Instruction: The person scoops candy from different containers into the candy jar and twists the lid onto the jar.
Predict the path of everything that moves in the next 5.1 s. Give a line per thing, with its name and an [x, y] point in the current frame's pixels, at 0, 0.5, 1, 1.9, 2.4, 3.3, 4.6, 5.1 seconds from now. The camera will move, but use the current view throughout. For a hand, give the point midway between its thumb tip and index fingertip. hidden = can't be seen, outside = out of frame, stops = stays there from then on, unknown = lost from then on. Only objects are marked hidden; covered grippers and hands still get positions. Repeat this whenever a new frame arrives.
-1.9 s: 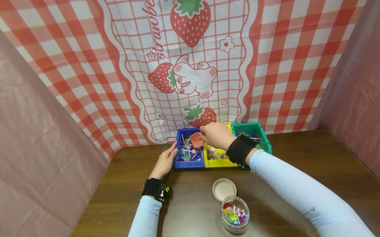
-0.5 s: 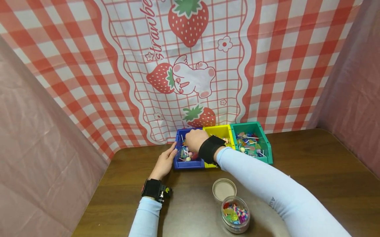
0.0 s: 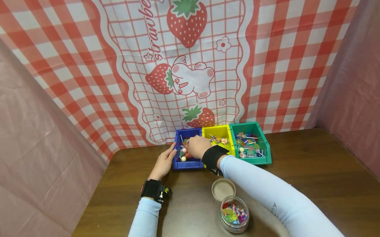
pink plastic scoop: [188, 151] [188, 150] [187, 149] [187, 147] [189, 146] [192, 145] [220, 163] [233, 171]
purple candy and orange lollipop: hidden hidden [185, 149] [185, 149] [186, 147] [187, 145] [216, 164] [229, 174]
right hand: [193, 147] [194, 146] [193, 146] [196, 144] [199, 143] [205, 144] [235, 160] [245, 163]

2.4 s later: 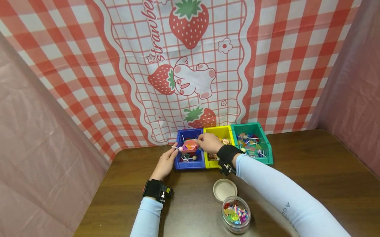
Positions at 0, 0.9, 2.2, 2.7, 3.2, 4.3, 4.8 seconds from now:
pink plastic scoop: [191, 146] [194, 145] [222, 163] [235, 172] [242, 178] [245, 186] [243, 188]
purple candy and orange lollipop: [188, 147] [188, 145] [218, 164] [231, 174] [238, 181] [241, 189] [239, 192]
right hand: [200, 143] [207, 144] [237, 160] [246, 164] [253, 167] [254, 174] [251, 176]

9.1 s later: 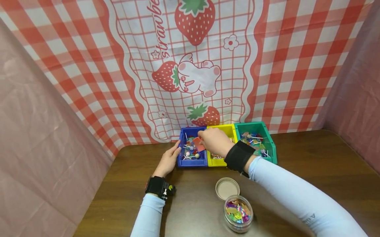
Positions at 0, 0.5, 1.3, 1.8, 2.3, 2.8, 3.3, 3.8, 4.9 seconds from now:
pink plastic scoop: [200, 144] [196, 144] hidden hidden [194, 149] [194, 149] [193, 149] [192, 151] [191, 146]
right hand: [203, 141] [199, 140] [197, 136] [198, 141] [201, 145] [205, 144] [203, 143] [201, 146] [199, 143]

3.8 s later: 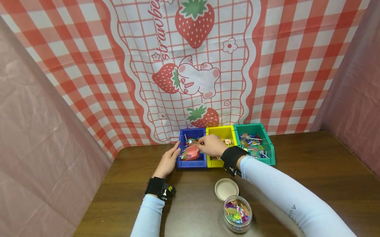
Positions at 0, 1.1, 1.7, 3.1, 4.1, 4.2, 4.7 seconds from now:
pink plastic scoop: [192, 152] [191, 147] [191, 145] [196, 141] [208, 145] [210, 148] [227, 166]
red and purple candies: hidden hidden hidden hidden [211, 146] [213, 149] [229, 166]
right hand: [201, 147] [198, 144] [201, 141] [211, 140] [224, 145] [227, 149] [242, 162]

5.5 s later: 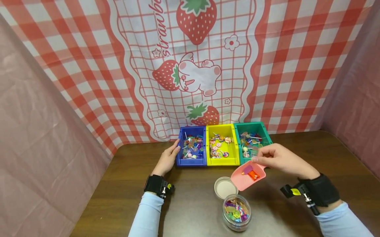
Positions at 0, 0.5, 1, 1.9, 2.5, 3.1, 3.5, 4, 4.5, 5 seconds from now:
pink plastic scoop: [249, 175] [251, 186] [251, 190] [251, 191] [251, 192] [249, 160] [253, 143] [253, 143] [254, 151] [252, 150]
red and purple candies: [251, 172] [253, 183] [254, 186] [251, 189] hidden hidden hidden hidden hidden hidden
right hand: [259, 163] [260, 171] [260, 174] [257, 177] [257, 179] [262, 158] [265, 146] [265, 147] [264, 156] [257, 162]

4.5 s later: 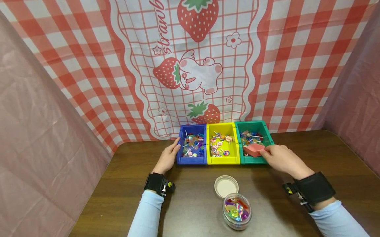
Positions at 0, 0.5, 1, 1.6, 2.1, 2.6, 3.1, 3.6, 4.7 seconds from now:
left hand: [184, 140] [184, 140] [184, 141] [184, 141] [184, 141] [184, 141] [184, 141] [184, 141] [224, 180]
right hand: [265, 155] [258, 161] [259, 167] [260, 165] [239, 175] [229, 188] [231, 184] [234, 189] [235, 187]

